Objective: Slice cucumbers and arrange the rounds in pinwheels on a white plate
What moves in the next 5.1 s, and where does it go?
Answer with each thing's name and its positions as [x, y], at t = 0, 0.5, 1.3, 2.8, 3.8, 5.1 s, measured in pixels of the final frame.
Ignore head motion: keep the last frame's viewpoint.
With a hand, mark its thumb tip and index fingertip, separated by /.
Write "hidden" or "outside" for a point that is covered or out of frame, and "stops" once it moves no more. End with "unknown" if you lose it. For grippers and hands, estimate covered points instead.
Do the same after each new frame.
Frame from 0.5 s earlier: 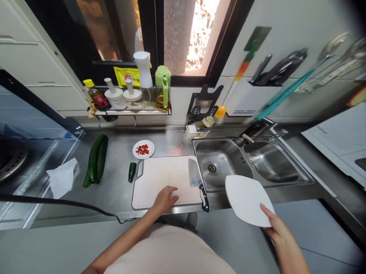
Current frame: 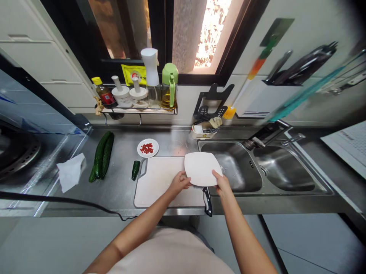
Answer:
white square plate: [202, 169] [179, 153] [175, 148] stops
black-handled cleaver: [206, 193] [206, 193] [206, 193] [206, 193] [199, 181] [186, 180]
short cucumber piece: [136, 170] [136, 170] [136, 170] [136, 170] [135, 167] [164, 180]
left hand: [192, 178]/[188, 173] [168, 159]/[167, 155] [165, 155]/[166, 151] [165, 158]/[162, 151] [140, 168]/[133, 163] [165, 182]/[166, 174]
right hand: [211, 171]/[212, 171] [191, 159]/[191, 158] [185, 154]/[185, 153] [193, 158]/[196, 156] [203, 182]/[206, 180] [189, 184]/[188, 182]

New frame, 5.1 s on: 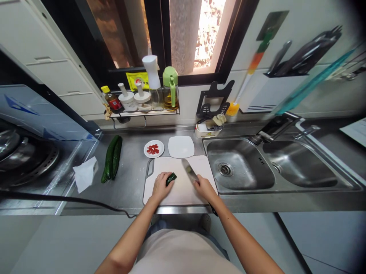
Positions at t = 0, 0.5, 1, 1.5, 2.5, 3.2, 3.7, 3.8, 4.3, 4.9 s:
black-handled cleaver: [191, 174] [179, 175] [177, 174] [178, 175] [176, 174] [176, 175] [176, 175] [178, 178] [178, 177] [177, 176]
right hand: [195, 182]/[195, 180] [186, 183]/[185, 180] [185, 183]/[183, 181] [187, 186]/[184, 183] [186, 185]/[182, 181] [186, 186]/[182, 182] [186, 186]/[182, 182] [188, 188]/[184, 185] [187, 187]/[183, 183] [185, 186]/[181, 182]

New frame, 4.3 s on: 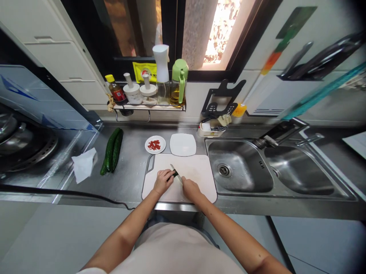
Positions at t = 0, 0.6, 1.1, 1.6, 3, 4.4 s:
right hand: [187, 185]/[183, 182] [185, 184]/[181, 180] [190, 190]/[185, 186] [185, 183]/[181, 179] [190, 192]/[186, 187] [193, 183]/[188, 176]

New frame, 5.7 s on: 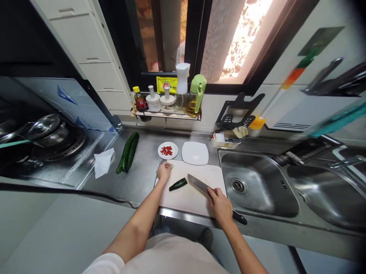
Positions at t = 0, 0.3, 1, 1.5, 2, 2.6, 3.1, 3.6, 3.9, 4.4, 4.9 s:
black-handled cleaver: [202, 187] [203, 187] [201, 182] [194, 181] [189, 181] [188, 180] [189, 183] [190, 187] [189, 183] stops
left hand: [170, 166]/[170, 165] [169, 162]/[169, 162] [176, 179]/[177, 178] [182, 183]/[184, 179] stops
right hand: [212, 196]/[208, 189] [213, 197]/[208, 189] [208, 192]/[206, 189] [198, 191]/[197, 191] [195, 191]/[195, 189] [196, 192]/[194, 190] [196, 195]/[194, 192] [198, 199]/[195, 195] [197, 195]/[194, 192] [194, 191]/[191, 187] [196, 194]/[192, 190]

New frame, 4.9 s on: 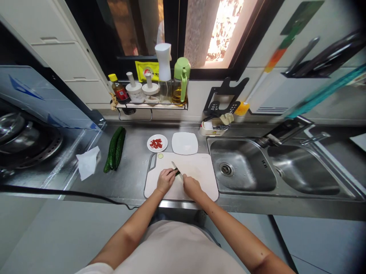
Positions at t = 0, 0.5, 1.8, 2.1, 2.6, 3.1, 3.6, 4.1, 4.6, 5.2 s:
black-handled cleaver: [178, 171] [178, 171] [179, 172] [180, 175] [179, 173] [177, 169] [180, 174] [185, 173] [185, 173] [188, 177]
left hand: [174, 174]/[177, 171] [175, 174]/[178, 171] [175, 174]/[177, 171] [175, 174]/[177, 171] [175, 175]/[178, 171] [174, 175]/[177, 171] [174, 175]/[177, 171] [176, 176]/[175, 168] [168, 165]/[168, 160] [184, 173]/[183, 169]
right hand: [188, 182]/[184, 179] [187, 181]/[183, 178] [189, 183]/[184, 180] [190, 186]/[186, 183] [188, 183]/[184, 180] [185, 180]/[182, 176] [188, 185]/[185, 181] [191, 182]/[189, 179] [196, 179]/[191, 172] [195, 180]/[191, 176]

